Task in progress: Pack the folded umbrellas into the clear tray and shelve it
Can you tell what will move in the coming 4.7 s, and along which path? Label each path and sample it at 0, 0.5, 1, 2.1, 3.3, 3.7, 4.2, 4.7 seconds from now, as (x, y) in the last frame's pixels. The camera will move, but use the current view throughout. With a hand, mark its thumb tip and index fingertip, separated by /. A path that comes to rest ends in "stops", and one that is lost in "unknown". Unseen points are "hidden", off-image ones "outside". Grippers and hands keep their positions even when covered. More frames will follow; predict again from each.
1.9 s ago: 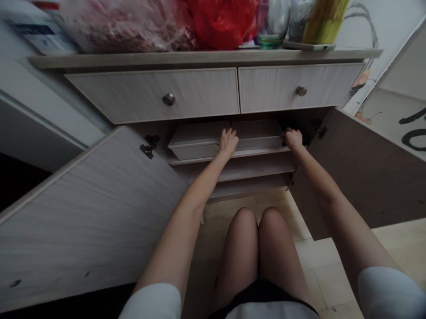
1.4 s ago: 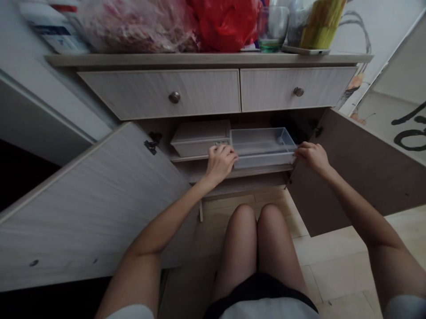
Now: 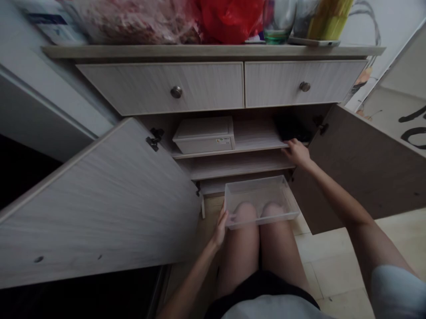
navy folded umbrella: (283, 127) (279, 127) (272, 132) (247, 193) (252, 189) stops
blue plaid folded umbrella: hidden hidden (290, 129) (290, 129) (280, 131) (269, 138) (257, 196) (252, 200)
left hand: (228, 209)/(232, 203) (223, 211)/(224, 203) unknown
right hand: (284, 150)/(284, 145) (284, 137)/(285, 134) (280, 142)/(282, 136) (267, 194)/(263, 188) (283, 142)/(289, 135) (280, 149)/(280, 143) (277, 198)/(269, 192) (271, 202)/(267, 195)

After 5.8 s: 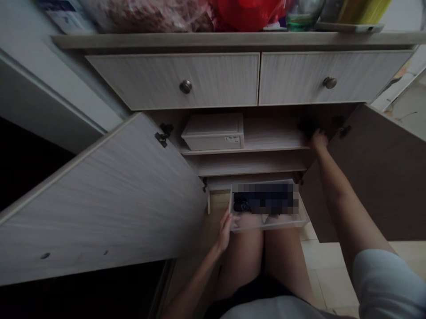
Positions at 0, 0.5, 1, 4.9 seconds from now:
clear plastic tray: (268, 206) (267, 205) (268, 207) (277, 198)
white plastic drawer housing: (214, 131) (214, 131) (214, 131) (208, 149)
black plaid folded umbrella: (310, 130) (297, 136) (278, 207) hidden
left hand: (232, 213)/(235, 205) (233, 214)/(234, 203) (233, 215)/(236, 206) (172, 151)/(182, 153)
right hand: (309, 137)/(318, 131) (303, 144)/(306, 140) (295, 205)/(286, 193) (306, 192)/(301, 197)

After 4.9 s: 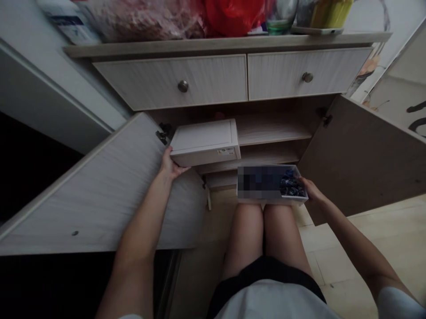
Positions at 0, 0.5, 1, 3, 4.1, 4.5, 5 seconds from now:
clear plastic tray: (272, 184) (288, 151) (287, 160) hidden hidden hidden hidden
white plastic drawer housing: (205, 144) (210, 150) (213, 161) (248, 154) (245, 130) (245, 128) (244, 121)
left hand: (172, 147)/(181, 149) (175, 157)/(185, 158) (175, 168)/(184, 167) (213, 161)/(221, 161) (230, 141)/(224, 144) (239, 145)/(239, 133) (239, 135)/(238, 123)
right hand: (297, 177)/(293, 182) (317, 149)/(310, 152) (315, 150)/(309, 154) (283, 151)/(276, 141) (265, 130)/(271, 121) (262, 142)/(254, 135) (259, 132)/(254, 122)

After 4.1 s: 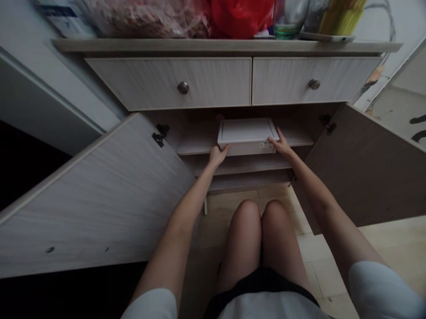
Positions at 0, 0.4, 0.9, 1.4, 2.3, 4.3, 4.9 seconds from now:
white plastic drawer housing: (247, 136) (247, 134) (246, 126) (246, 123) (245, 121) (250, 129) (250, 129)
pale wood cabinet door: (116, 198) (116, 198) (116, 198) (116, 198) (116, 198) (164, 192) (203, 164)
pale wood cabinet door: (361, 168) (361, 168) (361, 168) (361, 168) (361, 168) hidden (298, 152)
left hand: (230, 146)/(224, 148) (239, 151)/(240, 138) (240, 140)/(239, 128) (239, 135)/(237, 122) (238, 131)/(237, 119) (137, 234)/(145, 229) (234, 165)/(236, 165)
right hand: (267, 136)/(273, 126) (264, 148)/(255, 141) (261, 138)/(255, 127) (258, 132)/(255, 122) (257, 129)/(255, 119) unknown

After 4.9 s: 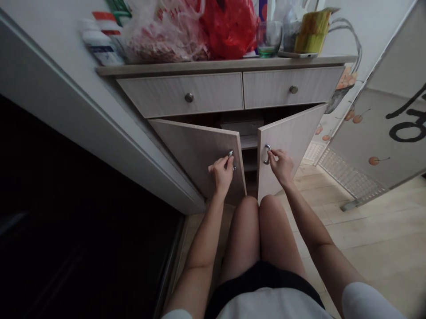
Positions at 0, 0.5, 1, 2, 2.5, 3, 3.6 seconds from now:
pale wood cabinet door: (205, 159) (206, 155) (206, 151) stops
left hand: (231, 158)/(233, 159) (240, 142)/(241, 146) (241, 135)/(242, 139) (243, 133)/(237, 134) (204, 138)/(212, 127) (226, 155)/(228, 144) (241, 137)/(239, 136)
right hand: (270, 151)/(268, 153) (257, 139)/(257, 142) (254, 134)/(254, 137) (250, 135)/(258, 130) (275, 135)/(272, 118) (268, 150)/(265, 139) (252, 133)/(253, 133)

